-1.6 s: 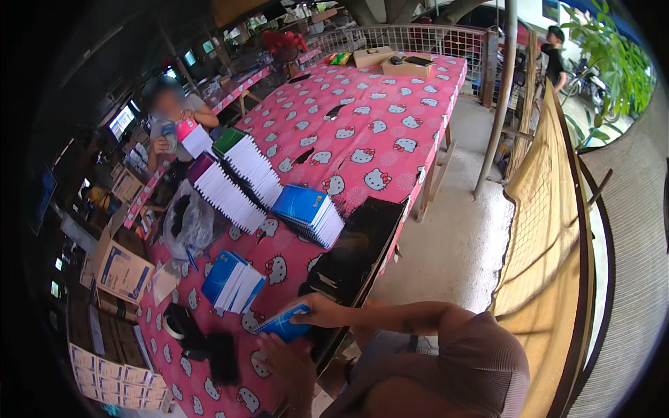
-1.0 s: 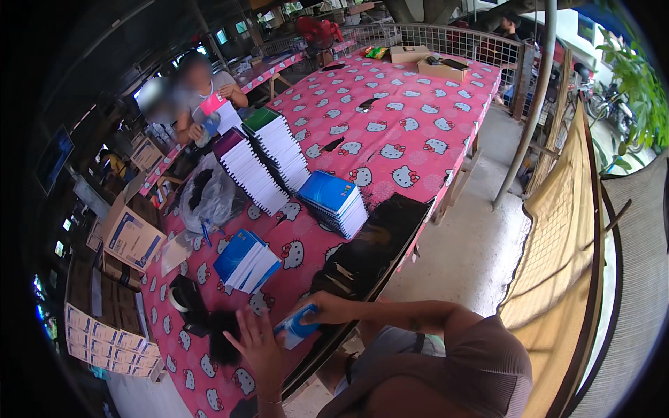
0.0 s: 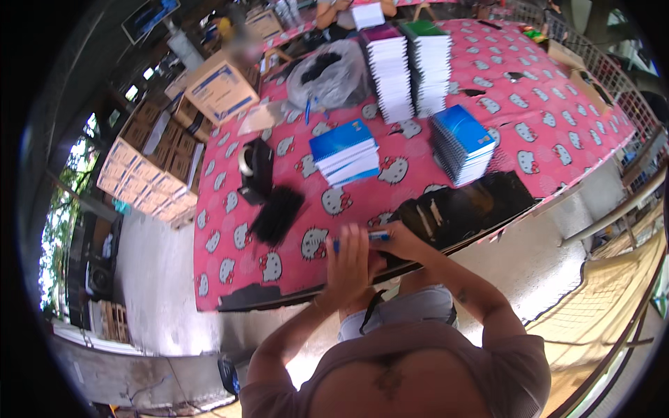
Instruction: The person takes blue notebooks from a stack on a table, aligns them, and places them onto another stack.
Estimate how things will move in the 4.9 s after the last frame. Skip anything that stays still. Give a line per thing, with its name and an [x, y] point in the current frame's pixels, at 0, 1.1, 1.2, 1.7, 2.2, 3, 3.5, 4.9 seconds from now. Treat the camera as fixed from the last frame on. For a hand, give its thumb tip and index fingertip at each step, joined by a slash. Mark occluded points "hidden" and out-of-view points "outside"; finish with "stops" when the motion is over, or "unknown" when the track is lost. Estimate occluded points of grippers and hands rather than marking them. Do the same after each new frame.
blue spiral notebook: [368, 238] [377, 244] [378, 244] [385, 206] [465, 126] stops
blue spiral notebook: [340, 140] [340, 140] [340, 140] [340, 140] [340, 140] [396, 220] [381, 229] [377, 233]
left hand: [381, 255]/[356, 223] [374, 243]/[372, 235] [375, 243]/[372, 236] [373, 230]/[371, 206] [339, 210]/[338, 199] [370, 220]/[371, 211] [284, 209]/[265, 194] [226, 221]/[228, 220]
right hand: [370, 244]/[364, 233] [390, 236]/[386, 232] [390, 238]/[388, 233] [393, 224]/[397, 192] [475, 124]/[479, 109] [397, 222]/[398, 192] [385, 232]/[383, 221] [381, 236]/[379, 227]

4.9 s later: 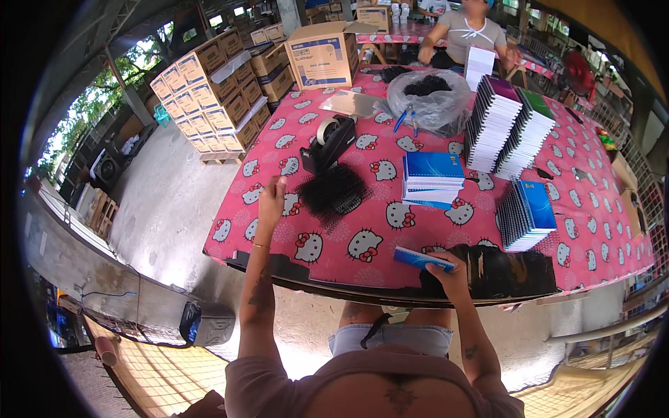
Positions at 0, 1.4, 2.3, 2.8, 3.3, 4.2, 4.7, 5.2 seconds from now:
blue spiral notebook: [422, 260] [403, 257] [415, 257] [420, 258] [412, 258] [420, 262] [415, 262] [407, 258]
left hand: [282, 182]/[283, 181] [370, 248]/[370, 241] [405, 284]/[393, 246] [413, 284]/[402, 250] [412, 288]/[406, 254] [413, 265]/[416, 244] [422, 281]/[418, 246] [423, 282]/[423, 252]
right hand: [428, 266]/[428, 256] [410, 264]/[408, 253] [416, 260]/[415, 249] [415, 263]/[414, 251] [415, 269]/[412, 254] [414, 268]/[410, 255] stops

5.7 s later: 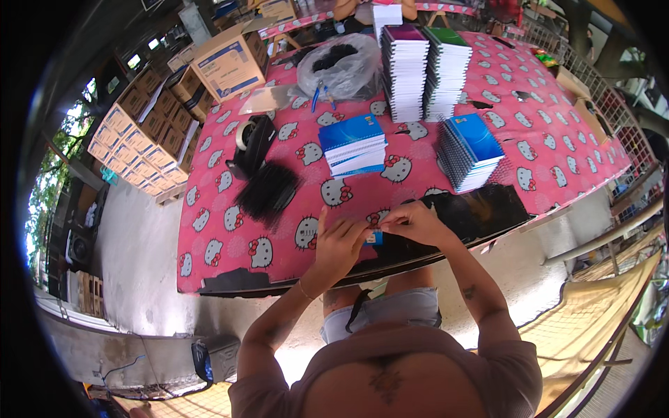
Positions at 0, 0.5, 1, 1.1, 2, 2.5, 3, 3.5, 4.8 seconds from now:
blue spiral notebook: [370, 237] [379, 238] [403, 231] [405, 234] [471, 133] stops
blue spiral notebook: [350, 132] [350, 132] [350, 132] [350, 132] [350, 132] [350, 132] [349, 130] [348, 136] [369, 221]
left hand: [366, 231]/[365, 225] [373, 236]/[373, 227] [398, 224]/[405, 216] [398, 228]/[405, 220] [459, 147]/[468, 141] [379, 143]/[382, 132] [346, 147]/[348, 139] [351, 171]/[356, 151] [311, 215]/[309, 202]
right hand: [386, 229]/[382, 224] [389, 226]/[390, 220] [422, 228]/[419, 224] [421, 235]/[420, 230] [480, 162]/[490, 138] [552, 317]/[542, 262] [523, 412]/outside [406, 188]/[418, 158] [377, 226]/[371, 215]

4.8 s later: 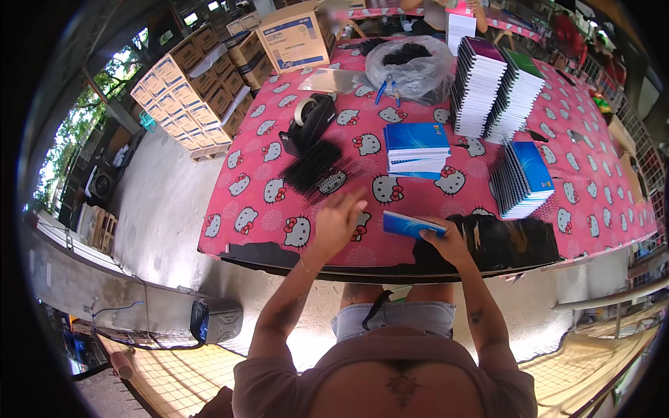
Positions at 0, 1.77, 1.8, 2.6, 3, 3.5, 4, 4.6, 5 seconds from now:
blue spiral notebook: [413, 226] [417, 235] [416, 235] [414, 238] [416, 236] [409, 237] [401, 236] [409, 243] [405, 242]
left hand: [357, 207]/[358, 194] [404, 248]/[384, 208] [405, 245]/[384, 205] [414, 245]/[394, 202] [400, 245]/[397, 212] [414, 265]/[404, 227] [414, 269]/[410, 232] [407, 239]/[410, 227] [410, 242]/[413, 229]
right hand: [420, 233]/[415, 220] [418, 238]/[414, 221] [416, 238]/[412, 222] [409, 240]/[406, 223] [409, 241]/[407, 226] [404, 244]/[399, 226] [400, 243]/[399, 235] [415, 241]/[415, 230] [415, 240]/[414, 228]

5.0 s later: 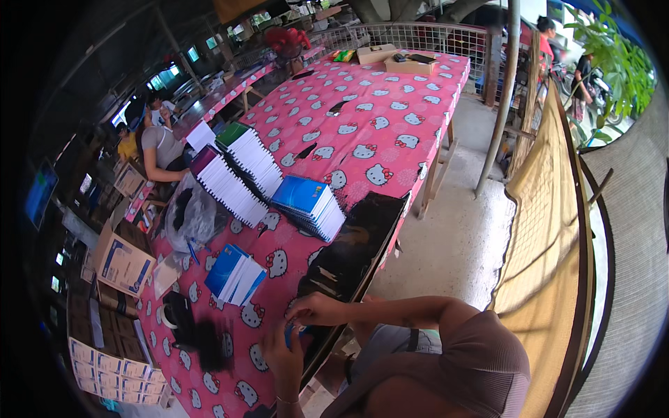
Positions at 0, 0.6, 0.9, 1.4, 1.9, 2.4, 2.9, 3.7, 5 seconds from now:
blue spiral notebook: [290, 334] [303, 325] [308, 331] [283, 297] [309, 184] [295, 196] stops
blue spiral notebook: [224, 270] [224, 270] [224, 270] [224, 270] [224, 270] [223, 267] [293, 315] [292, 320] [292, 320]
left hand: [293, 330]/[284, 322] [296, 327]/[290, 321] [298, 326]/[293, 323] [280, 312]/[272, 302] [265, 320]/[257, 311] [232, 288]/[227, 279] [284, 322]/[267, 311] [277, 337]/[267, 332] [280, 338]/[272, 334]
right hand: [298, 323]/[288, 318] [306, 311]/[301, 311] [311, 318]/[307, 312] [290, 307]/[276, 283] [307, 179]/[303, 165] [299, 220]/[309, 221] [301, 312]/[286, 300] [302, 318]/[291, 311] [316, 232]/[310, 213]

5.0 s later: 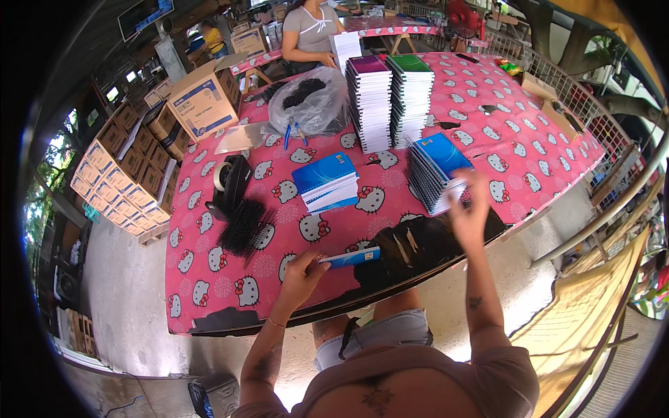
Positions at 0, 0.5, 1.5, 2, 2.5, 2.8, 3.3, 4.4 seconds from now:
left hand: [326, 266]/[321, 258] [326, 264]/[327, 244] [308, 258]/[305, 251] [334, 266]/[316, 239] [345, 263]/[313, 233] [351, 265]/[319, 235] [346, 271]/[335, 250] [363, 279]/[338, 245]
right hand: [439, 200]/[446, 180] [352, 260]/[346, 245] [353, 259]/[346, 250] [353, 260]/[348, 251] [351, 261]/[344, 249] [347, 264]/[339, 252] [348, 268]/[341, 258] [346, 272]/[339, 260]

